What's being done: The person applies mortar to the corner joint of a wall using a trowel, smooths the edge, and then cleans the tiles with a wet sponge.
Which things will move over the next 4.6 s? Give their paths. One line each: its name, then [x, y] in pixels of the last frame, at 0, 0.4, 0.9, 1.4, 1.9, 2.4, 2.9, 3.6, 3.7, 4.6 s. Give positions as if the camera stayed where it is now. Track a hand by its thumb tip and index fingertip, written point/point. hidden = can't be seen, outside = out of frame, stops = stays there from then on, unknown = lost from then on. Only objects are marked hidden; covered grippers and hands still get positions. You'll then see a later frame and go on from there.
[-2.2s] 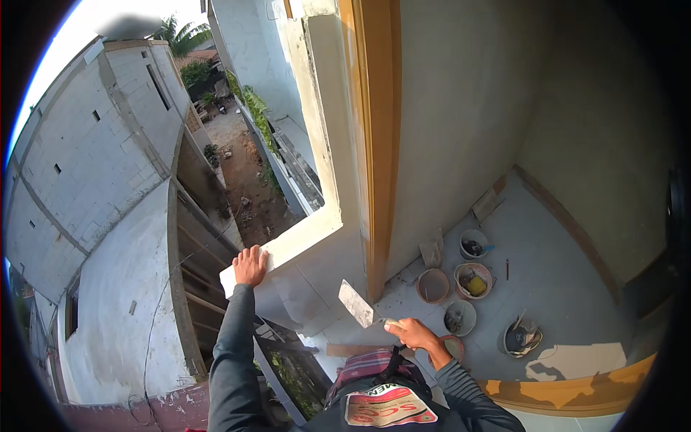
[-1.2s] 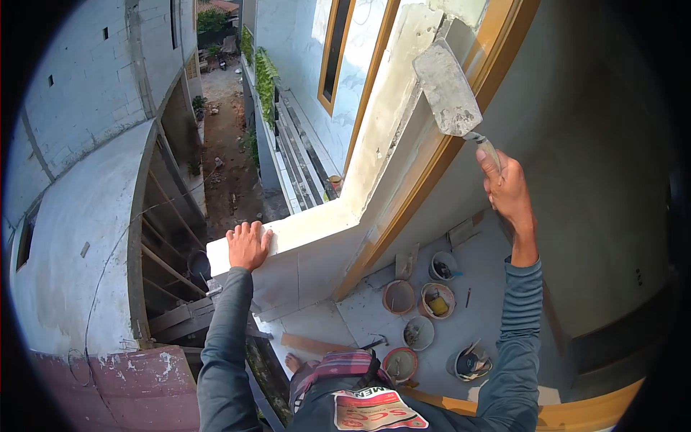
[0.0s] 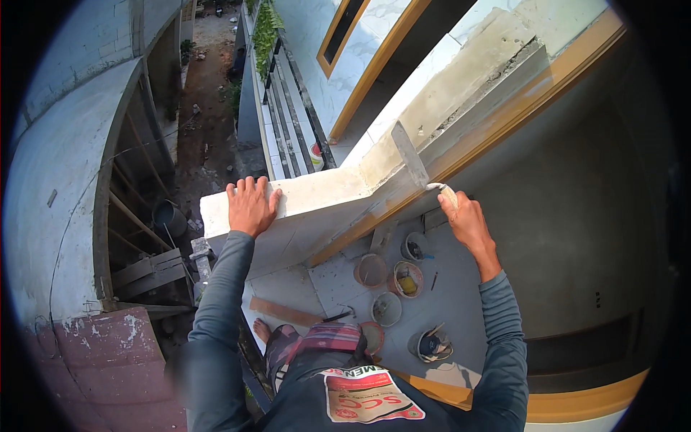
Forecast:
metal trowel with wooden handle: [418, 171] [414, 171] [440, 147] [413, 159] [432, 143] [428, 145] [466, 137] [430, 133] [446, 130] [435, 139]
right hand: [445, 191]/[457, 203] [436, 197]/[448, 208] [436, 189]/[443, 199] [438, 188]/[446, 196] [443, 178]/[449, 193] [443, 180]/[447, 190] [441, 175]/[444, 184] [441, 170]/[447, 178] [443, 172]/[448, 181] [442, 177]/[444, 185]

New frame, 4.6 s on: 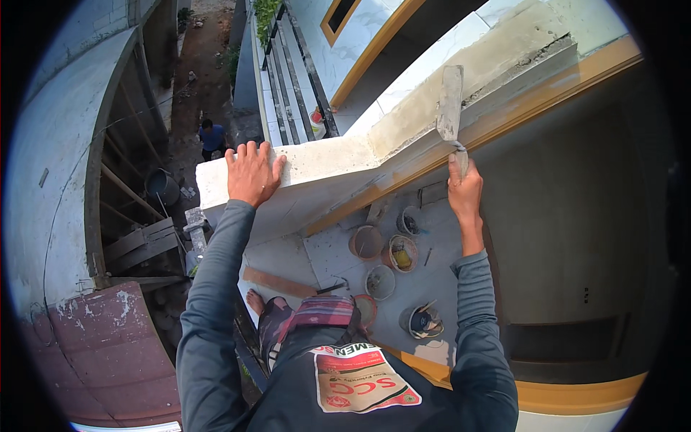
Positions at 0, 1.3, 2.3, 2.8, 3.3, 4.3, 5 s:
metal trowel with wooden handle: [451, 119] [442, 123] [468, 125] [431, 139] [431, 147] [435, 147] [433, 136]
right hand: [455, 158]/[455, 167] [443, 165]/[442, 178] [457, 165]/[455, 181] [443, 172]/[445, 187] [432, 183]/[432, 197] [432, 184]/[433, 196] [432, 173]/[434, 184]

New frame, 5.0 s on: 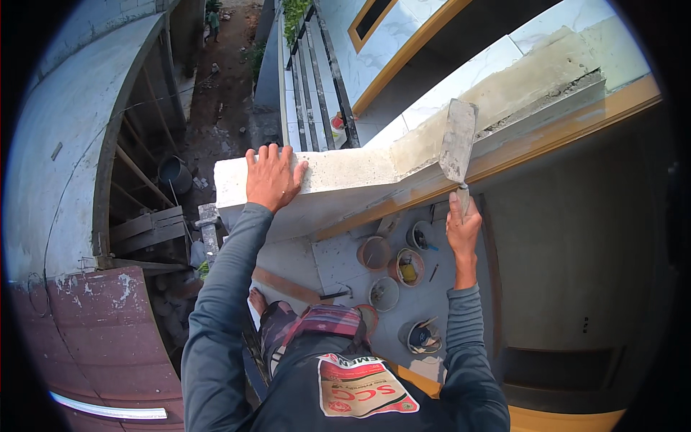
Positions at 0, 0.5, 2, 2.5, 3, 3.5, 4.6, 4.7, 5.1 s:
metal trowel with wooden handle: [457, 156] [494, 164] [462, 159] [441, 158] [441, 158] [448, 162] [460, 172] [422, 167] [425, 172]
right hand: [452, 193]/[452, 204] [467, 195]/[462, 206] [446, 196]/[450, 200] [442, 193]/[449, 198] [441, 193]/[445, 198] [445, 194]/[446, 201] [443, 201]/[445, 205] [432, 198]/[438, 203] [429, 202]/[434, 209]

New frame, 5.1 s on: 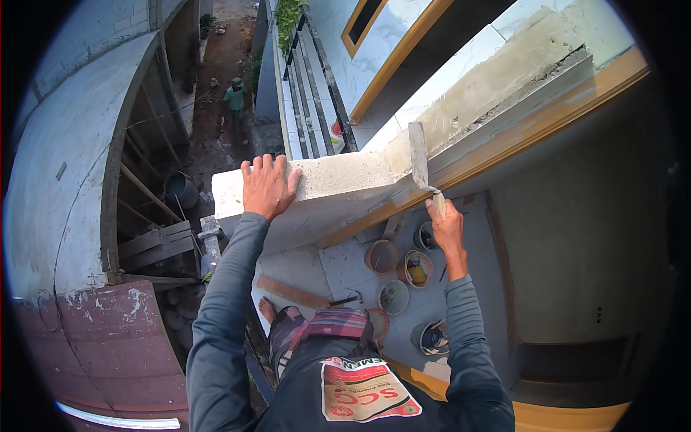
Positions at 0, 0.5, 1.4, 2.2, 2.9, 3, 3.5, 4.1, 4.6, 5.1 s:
metal trowel with wooden handle: [421, 167] [459, 169] [412, 170] [412, 169] [413, 170] [423, 171] [436, 174] [411, 168] stops

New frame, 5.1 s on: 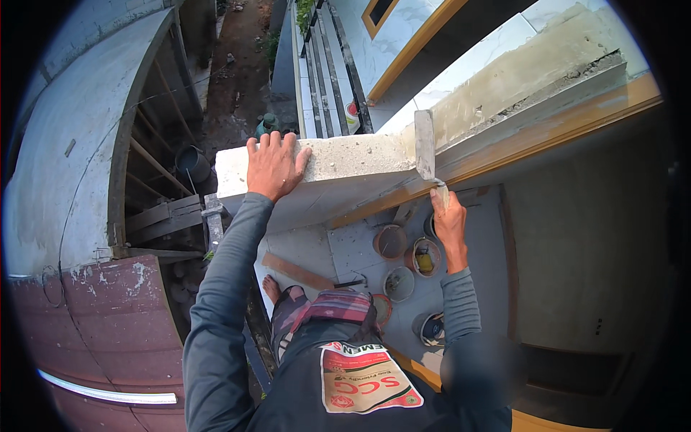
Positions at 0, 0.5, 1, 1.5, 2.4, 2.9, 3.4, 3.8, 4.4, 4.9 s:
metal trowel with wooden handle: [428, 157] [411, 163] [420, 158] [423, 156] [403, 158] [368, 172] [414, 163] [349, 170] [220, 157] [388, 158]
left hand: [307, 151]/[291, 144] [307, 150]/[291, 142] [308, 149]/[293, 140] [307, 149]/[291, 140] [311, 148]/[293, 140] [309, 148]/[293, 138] [241, 124]/[228, 105] [185, 152]/[210, 132] [167, 167]/[187, 146] [184, 138]/[206, 129]
right hand: [433, 190]/[441, 199] [432, 193]/[441, 199] [436, 189]/[445, 196] [441, 190]/[450, 198] [422, 189]/[436, 193] [395, 194]/[410, 197] [425, 200]/[434, 182] [368, 203]/[373, 190] [250, 201]/[255, 176] [402, 187]/[405, 171]

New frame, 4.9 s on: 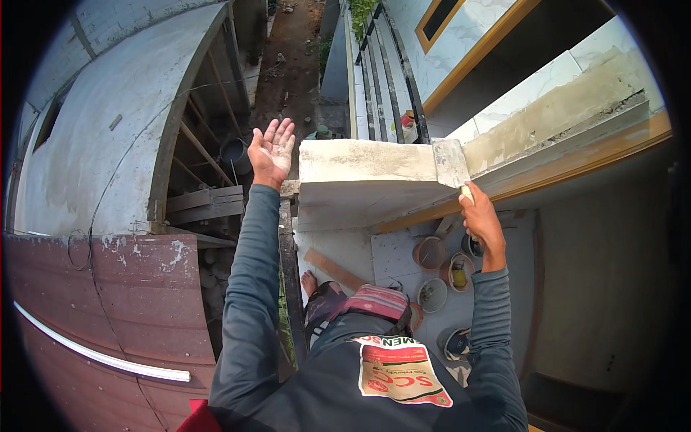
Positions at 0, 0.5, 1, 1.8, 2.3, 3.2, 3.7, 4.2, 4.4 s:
metal trowel with wooden handle: [453, 170] [398, 143] [366, 159] [412, 155] [474, 205] [397, 175] [417, 184] [423, 163] [448, 228]
left hand: [262, 122]/[282, 118] [280, 115]/[271, 105] [298, 120]/[303, 115] [280, 120]/[299, 111] [428, 194]/[434, 161] [299, 142]/[287, 129] [263, 138]/[286, 126] [297, 126]/[284, 108] [327, 130]/[311, 91]
right hand: [463, 196]/[466, 182] [412, 185]/[419, 164] [394, 197]/[400, 178] [421, 192]/[418, 195] [463, 246]/[463, 239] [433, 210]/[428, 188] [451, 214]/[443, 191] [438, 214]/[444, 192] [445, 269]/[454, 257]

